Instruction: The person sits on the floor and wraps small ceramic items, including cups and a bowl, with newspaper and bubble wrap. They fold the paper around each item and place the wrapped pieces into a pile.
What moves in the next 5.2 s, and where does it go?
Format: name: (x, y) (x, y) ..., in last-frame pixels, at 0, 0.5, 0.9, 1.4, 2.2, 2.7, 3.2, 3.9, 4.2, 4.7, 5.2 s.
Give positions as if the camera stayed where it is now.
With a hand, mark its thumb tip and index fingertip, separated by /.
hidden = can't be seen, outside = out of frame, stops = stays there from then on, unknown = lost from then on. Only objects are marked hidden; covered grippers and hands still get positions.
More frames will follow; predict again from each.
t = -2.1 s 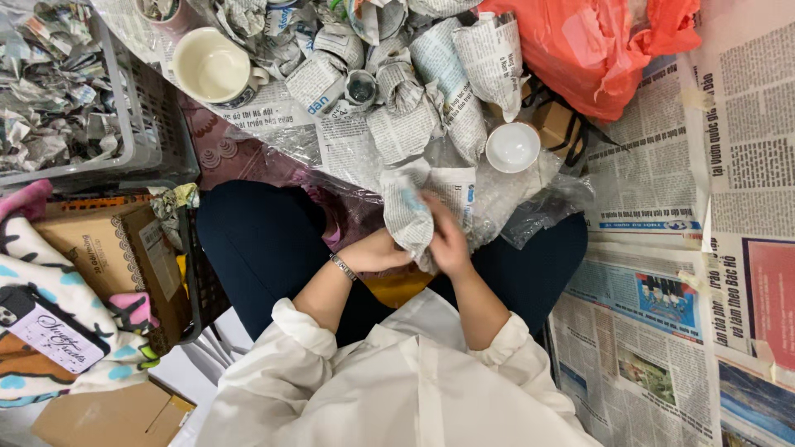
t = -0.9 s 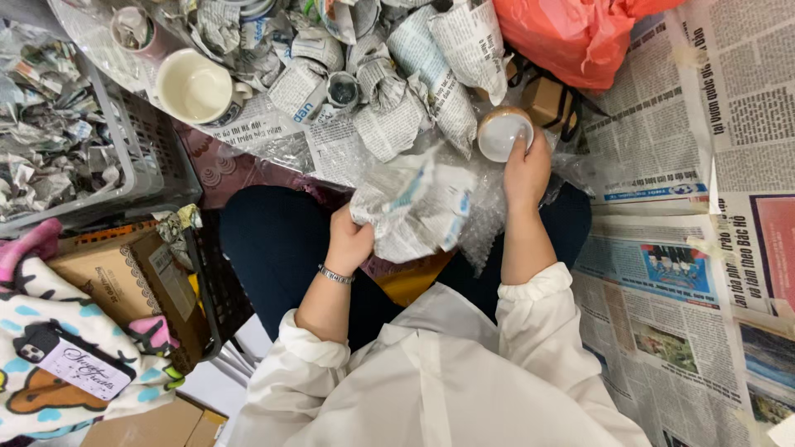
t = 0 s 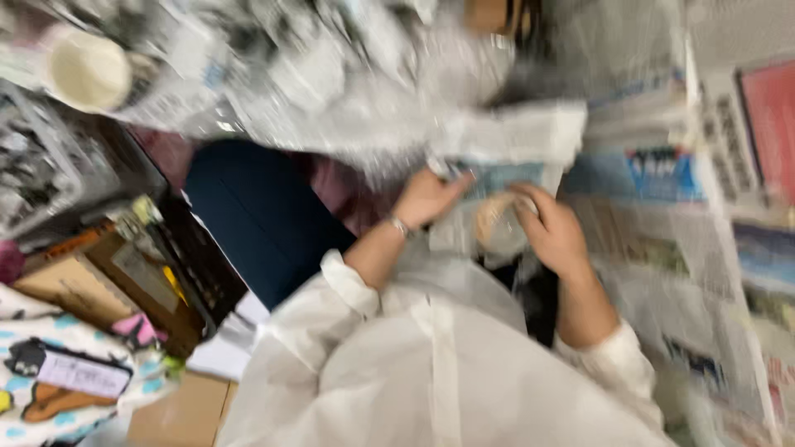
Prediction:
small ceramic bowl with white inside: (504, 223) (496, 204) (503, 188) (508, 212) (492, 204) hidden hidden hidden hidden hidden hidden
newspaper sheet with blue patch: (503, 168) (501, 144) (508, 146) (537, 201) (517, 210) (503, 208) (488, 195) (509, 186) (506, 183) (493, 179) (479, 181)
left hand: (475, 168)/(467, 164) (451, 137)/(447, 151) (452, 137)/(462, 131) (499, 233)/(508, 199) (494, 198)/(495, 186) (484, 204)/(499, 185) (439, 255)/(479, 217) (509, 204)/(504, 196) (507, 194)/(506, 188) (487, 172)/(493, 155) (441, 215)/(435, 148)
right hand: (522, 201)/(515, 175) (514, 191)/(513, 169) (523, 180)/(525, 161) (528, 204)/(538, 183) (559, 185)/(571, 155) (516, 202)/(535, 163) (531, 194)/(537, 135) (525, 217)/(559, 159) (478, 230)/(518, 195) (462, 220)/(497, 195) (477, 209)/(492, 205)

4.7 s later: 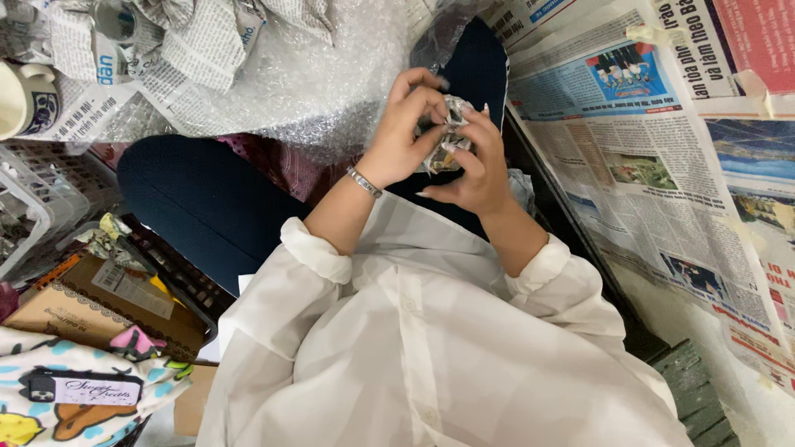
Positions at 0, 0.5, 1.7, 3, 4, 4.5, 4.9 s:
newspaper sheet with blue patch: (447, 134) (434, 139) (451, 129) (393, 211) (389, 193) (374, 176) (369, 192)
left hand: (442, 127)/(442, 107) (402, 185)/(377, 114) (439, 133)/(458, 87) (355, 182)/(370, 189) (357, 171)/(372, 184) (365, 206)/(309, 161) (379, 194)/(345, 171)
right hand: (424, 185)/(454, 151) (439, 170)/(454, 161) (428, 171)/(454, 145) (409, 183)/(420, 195) (390, 136)/(398, 158) (391, 136)/(391, 154) (392, 134)/(389, 161)

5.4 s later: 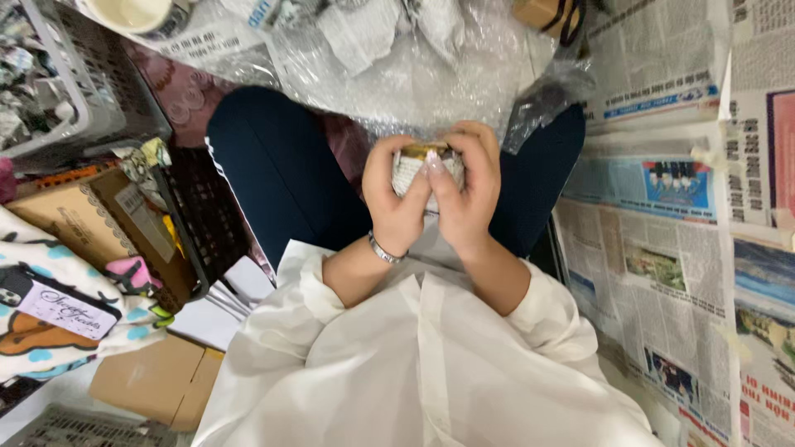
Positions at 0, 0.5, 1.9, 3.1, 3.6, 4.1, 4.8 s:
newspaper sheet with blue patch: (426, 171) (407, 165) (388, 67) (489, 28) (488, 20) (480, 3) (480, 16)
left hand: (426, 166)/(412, 143) (404, 151)/(399, 128) (376, 93)/(379, 41) (406, 110)/(404, 75) (387, 101)/(390, 89) (408, 109)/(409, 99) (247, 30)/(218, 4)
right hand: (428, 157)/(444, 134) (424, 162)/(411, 117) (383, 98)/(397, 23) (467, 30)/outside (484, 29)/outside (468, 33)/outside (461, 38)/outside

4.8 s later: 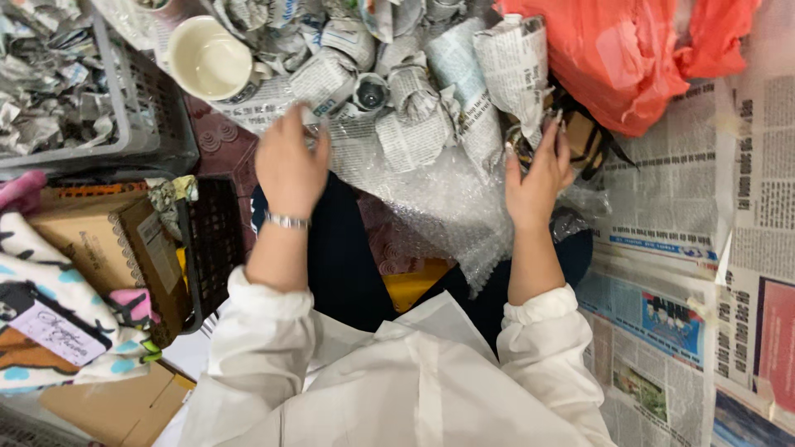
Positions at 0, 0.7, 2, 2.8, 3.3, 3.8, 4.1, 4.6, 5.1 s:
newspaper sheet with red lettering and color photos: hidden (251, 27) (467, 197) (447, 206) (437, 199) (435, 203) (447, 205) (446, 197) (451, 214)
left hand: (324, 126)/(304, 102) (267, 37)/(216, 19) (400, 202)/(388, 209) (421, 215)/(417, 177) (420, 211)/(416, 189) (428, 239)/(434, 207) (402, 218)/(414, 208) (406, 208)/(392, 170) (402, 204)/(407, 193)
right hand: (509, 156)/(554, 122) (510, 151)/(547, 121) (487, 204)/(490, 192) (491, 204)/(486, 184) (431, 264)/(458, 181) (453, 224)/(443, 193) (485, 202)/(504, 177) (505, 197)/(512, 187) (461, 205)/(485, 179)

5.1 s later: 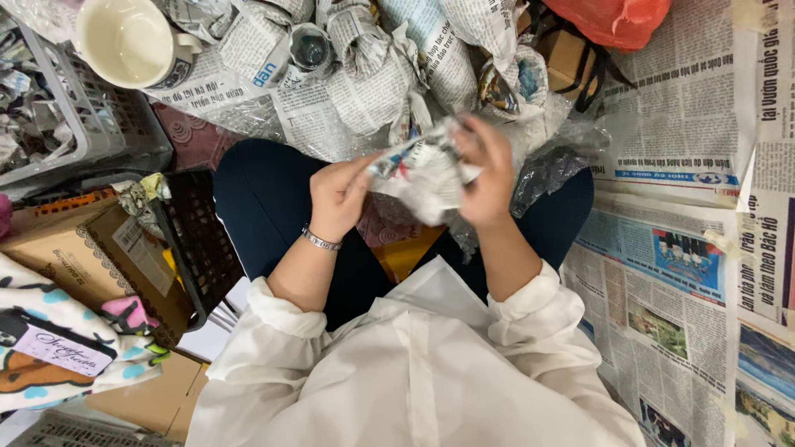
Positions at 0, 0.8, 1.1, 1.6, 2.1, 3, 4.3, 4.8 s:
newspaper sheet with red lettering and color photos: (422, 171) (431, 146) (417, 170) (414, 162) (448, 202) (541, 235) (587, 193) (478, 212)
torn newspaper strip: hidden hidden hidden hidden hidden hidden (355, 210) (396, 260)
left hand: (367, 167)/(372, 155) (404, 195)/(401, 149) (408, 198)/(366, 120) (370, 162)/(332, 126) (396, 199)/(382, 180) (467, 264)/(447, 219) (354, 230)/(342, 189) (394, 211)/(438, 240)
right hand: (431, 159)/(452, 125) (427, 225)/(482, 113) (423, 208)/(469, 117) (458, 158)/(463, 140) (500, 178)/(511, 169) (609, 260)/(616, 259) (626, 264)/(628, 243) (503, 280)/(511, 269)

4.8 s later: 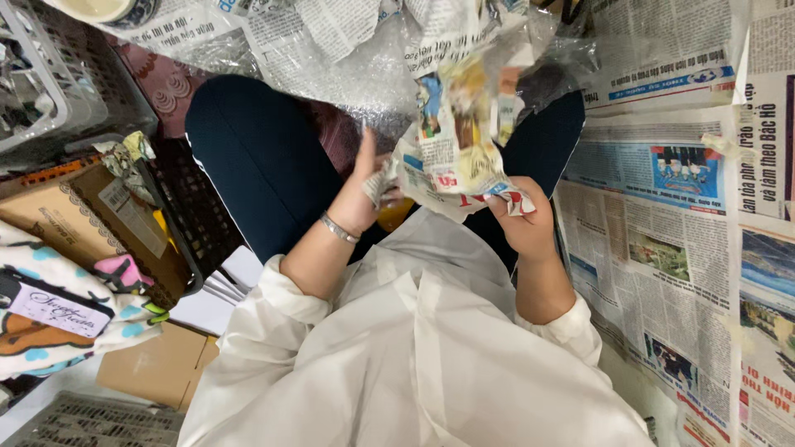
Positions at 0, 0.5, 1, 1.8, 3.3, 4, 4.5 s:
newspaper sheet with red lettering and color photos: (457, 130) (464, 130) (450, 134) (463, 135) (380, 105) (368, 92) (376, 89)
torn newspaper strip: (379, 186) (403, 191) (373, 165) (373, 165) (328, 143) (307, 130) (310, 146)
left hand: (373, 133)/(420, 164) (419, 196)/(408, 185) (376, 170)/(389, 154) (398, 173)/(379, 163) (377, 158)/(355, 124) (372, 147)/(350, 129) (377, 152)/(365, 148)
right hand: (489, 202)/(495, 189) (514, 218)/(512, 151) (477, 188)/(482, 157) (519, 166)/(511, 178) (449, 110)/(446, 119) (440, 90)/(434, 83) (433, 83)/(439, 108)

